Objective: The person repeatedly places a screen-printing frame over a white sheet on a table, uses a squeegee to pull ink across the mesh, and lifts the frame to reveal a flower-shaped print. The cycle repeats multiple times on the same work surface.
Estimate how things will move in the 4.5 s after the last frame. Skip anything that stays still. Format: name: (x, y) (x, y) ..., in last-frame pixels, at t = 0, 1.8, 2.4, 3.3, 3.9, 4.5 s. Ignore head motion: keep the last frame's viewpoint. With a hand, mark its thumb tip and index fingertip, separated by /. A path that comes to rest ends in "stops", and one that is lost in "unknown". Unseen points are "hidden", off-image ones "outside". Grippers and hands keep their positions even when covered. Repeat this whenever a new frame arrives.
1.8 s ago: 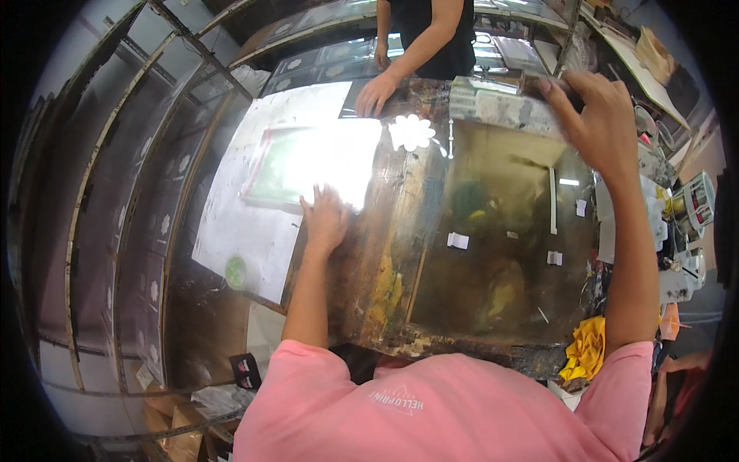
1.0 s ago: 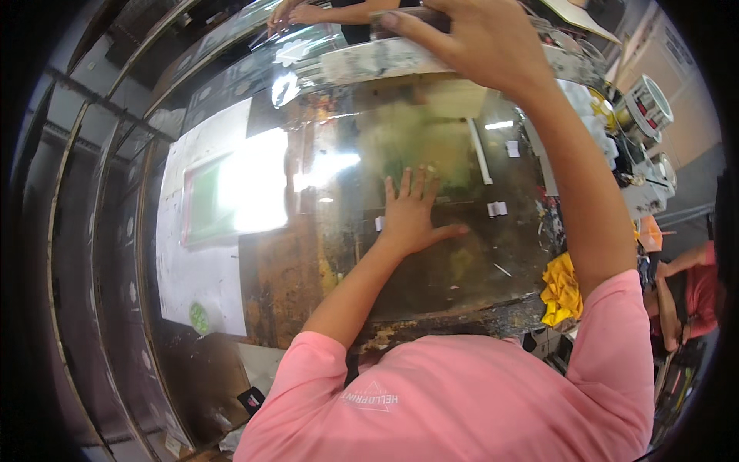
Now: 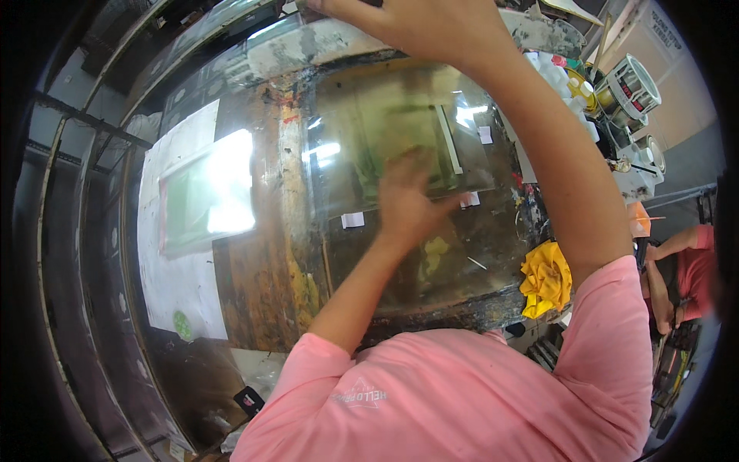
screen-printing frame: (358, 44) (399, 134) (355, 45) (333, 57) (336, 64) (365, 45)
wooden squeegee: (335, 7) (416, 183) (363, 0) (366, 8) (374, 14) (346, 1)
clear plastic sheet: (398, 150) hidden (389, 142) (249, 157) (214, 92) hidden
clear plastic sheet: hidden hidden hidden hidden (200, 201) (389, 152)
left hand: (468, 195)/(428, 148) (374, 220)/(321, 186) (380, 225)/(331, 195) (228, 191)/(200, 183) (221, 194)/(226, 191) (472, 220)/(441, 160)
right hand: (319, 1)/(381, 12) (407, 190)/(426, 179) (343, 3)/(385, 2) (352, 9)/(403, 3) (361, 20)/(413, 13) (324, 4)/(377, 4)

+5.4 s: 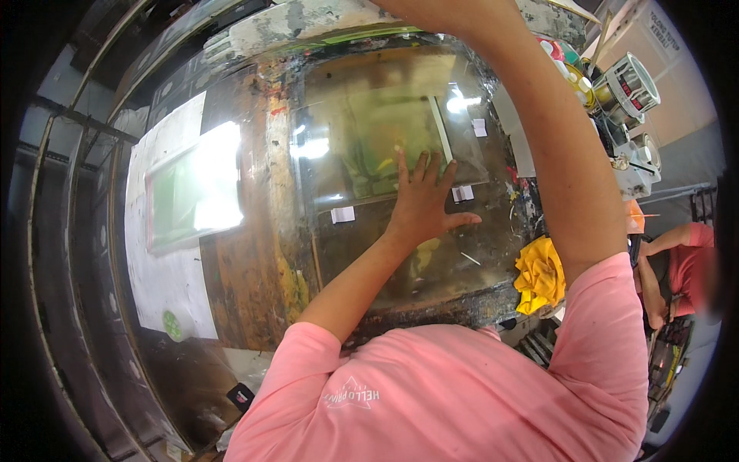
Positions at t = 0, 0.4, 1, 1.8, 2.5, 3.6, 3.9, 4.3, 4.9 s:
screen-printing frame: (358, 23) (334, 27) (394, 118) (400, 127) (397, 105) (385, 82) (399, 123) stops
wooden squeegee: hidden hidden (414, 185) (380, 63) (415, 147) (400, 71) (413, 179) (410, 151) (399, 93)
left hand: (476, 222)/(450, 160) (477, 218)/(454, 160) (365, 226)/(315, 189) (369, 240)/(312, 193) (344, 185)/(290, 155) (316, 162)/(266, 129) (364, 226)/(325, 203) (369, 240)/(326, 209) (368, 238)/(311, 196)
right hand: outside outside (401, 199)/(410, 186) (356, 70)/(367, 59) (396, 159)/(409, 127) (365, 76)/(382, 8) (401, 195)/(411, 181) (391, 175)/(394, 152) (373, 106)/(384, 94)

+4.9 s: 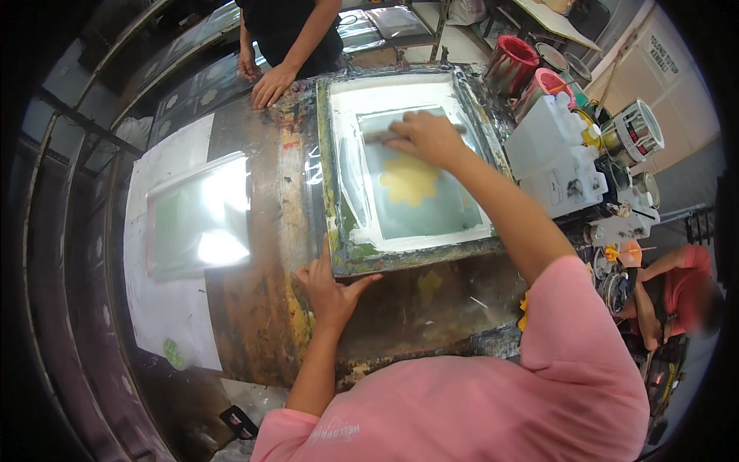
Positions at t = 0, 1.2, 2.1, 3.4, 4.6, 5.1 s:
screen-printing frame: (410, 167) (393, 73) (365, 89) (403, 63) (404, 133) (412, 169)
wooden squeegee: (413, 134) (413, 20) (417, 39) hidden (434, 92) (431, 243)
clear plastic sheet: hidden (408, 172) (253, 144) hidden hidden hidden
clear plastic sheet: hidden hidden (203, 212) (389, 189) (403, 182) (403, 182)
left hand: (379, 279)/(323, 236) (359, 201)/(320, 177) (236, 240)/(227, 230) (481, 265)/(457, 203) (388, 205)/(336, 162) (382, 273)/(334, 238)
right hand: (388, 146)/(398, 134) (405, 21)/(446, 32) (420, 44)/(444, 20) (400, 2)/(440, 15) (410, 96)/(429, 33) (421, 259)/(423, 237)

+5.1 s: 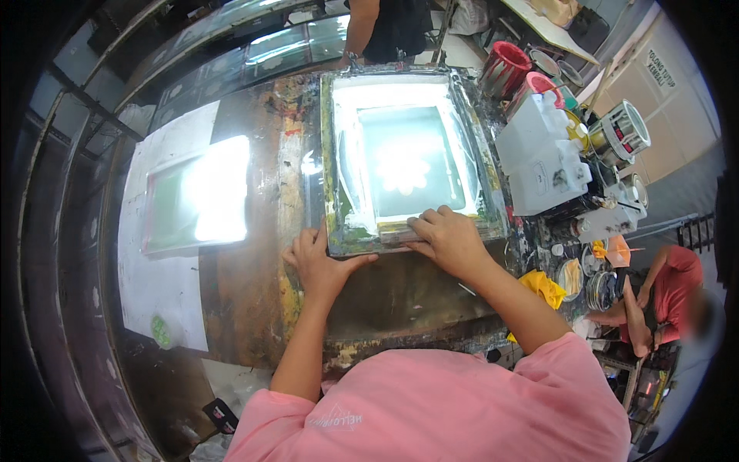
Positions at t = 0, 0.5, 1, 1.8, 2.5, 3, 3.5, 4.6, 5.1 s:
screen-printing frame: (406, 159) (406, 160) (409, 157) (397, 67) (360, 75) (367, 81) (382, 79) (395, 66) (377, 67)
wooden squeegee: (421, 230) (394, 106) (416, 198) (406, 25) (402, 32) (404, 43) (409, 37) hidden hidden
clear plastic sheet: (397, 174) (397, 174) (397, 174) (397, 174) (260, 149) (262, 143) (262, 143) hidden hidden
clear plastic sheet: hidden hidden hidden hidden (193, 202) (191, 205) (316, 203) (396, 181) (395, 182)
left hand: (373, 259)/(328, 223) (374, 265)/(322, 217) (373, 256)/(320, 214) (378, 231)/(331, 198) (222, 215)/(198, 195) (211, 209)/(212, 203) (402, 243)/(368, 191) (461, 260)/(436, 207) (460, 248)/(436, 199)
right hand: (411, 246)/(414, 225) (378, 110)/(388, 104) (400, 211)/(410, 193) (396, 26)/(426, 28) (409, 31)/(432, 23) (410, 49)/(432, 31) (400, 41)/(437, 45) (398, 19)/(432, 28) (397, 21)/(431, 25)

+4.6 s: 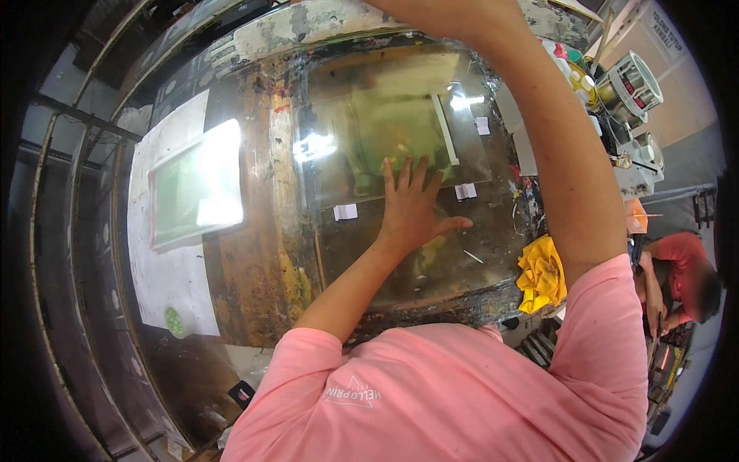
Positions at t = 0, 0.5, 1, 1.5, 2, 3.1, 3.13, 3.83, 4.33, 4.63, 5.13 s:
screen-printing frame: (358, 23) (340, 28) (401, 123) (399, 123) (399, 122) (351, 10) (346, 11) (328, 46) (333, 40) (344, 26) (350, 12)
wooden squeegee: hidden hidden (414, 188) (400, 98) (403, 99) outside outside outside outside outside hidden
clear plastic sheet: (390, 146) (386, 147) hidden hidden hidden (394, 123) (390, 118) (268, 135) (268, 135) (268, 135) hidden
clear plastic sheet: hidden hidden hidden hidden hidden (189, 182) (189, 182) (186, 198) (200, 192) (313, 152) (395, 135)
left hand: (467, 225)/(437, 171) (464, 213)/(434, 162) (372, 222)/(324, 191) (372, 238)/(326, 202) (372, 231)/(315, 192) (352, 157)/(315, 134) (334, 154)/(302, 133) (238, 208)/(223, 196) (276, 200)/(261, 186) (419, 200)/(379, 150) (493, 220)/(462, 156)
right hand: outside outside (406, 200)/(410, 185) (378, 111)/(384, 97) (380, 112)/(390, 100) outside outside outside outside outside outside

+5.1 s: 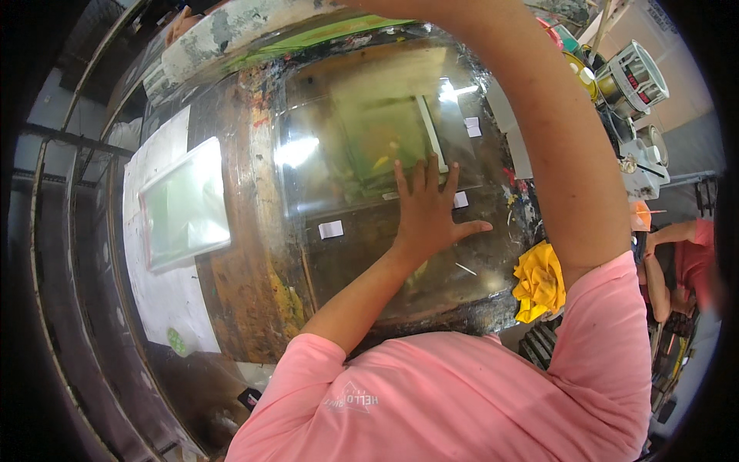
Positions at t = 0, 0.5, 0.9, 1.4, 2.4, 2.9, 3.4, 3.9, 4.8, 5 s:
screen-printing frame: (300, 25) (306, 37) (307, 44) (323, 52) (382, 123) (383, 133) (384, 129) (381, 111) (270, 38) (271, 44)
wooden squeegee: hidden hidden hidden hidden (398, 184) (388, 120) (379, 89) (392, 149) outside outside
clear plastic sheet: (372, 152) (368, 160) (364, 163) (349, 170) hidden hidden hidden hidden (268, 145) (222, 150)
left hand: (487, 227)/(452, 161) (487, 223)/(449, 159) (487, 224)/(452, 162) (477, 235)/(436, 180) (351, 226)/(308, 195) (362, 250)/(314, 222) (361, 248)/(299, 208) (318, 203)/(269, 173) (215, 194)/(196, 181) (196, 199)/(175, 190)
right hand: outside outside outside outside (386, 199)/(397, 172) (365, 141)/(373, 124) (353, 105)/(367, 92) (365, 163)/(389, 127) outside outside

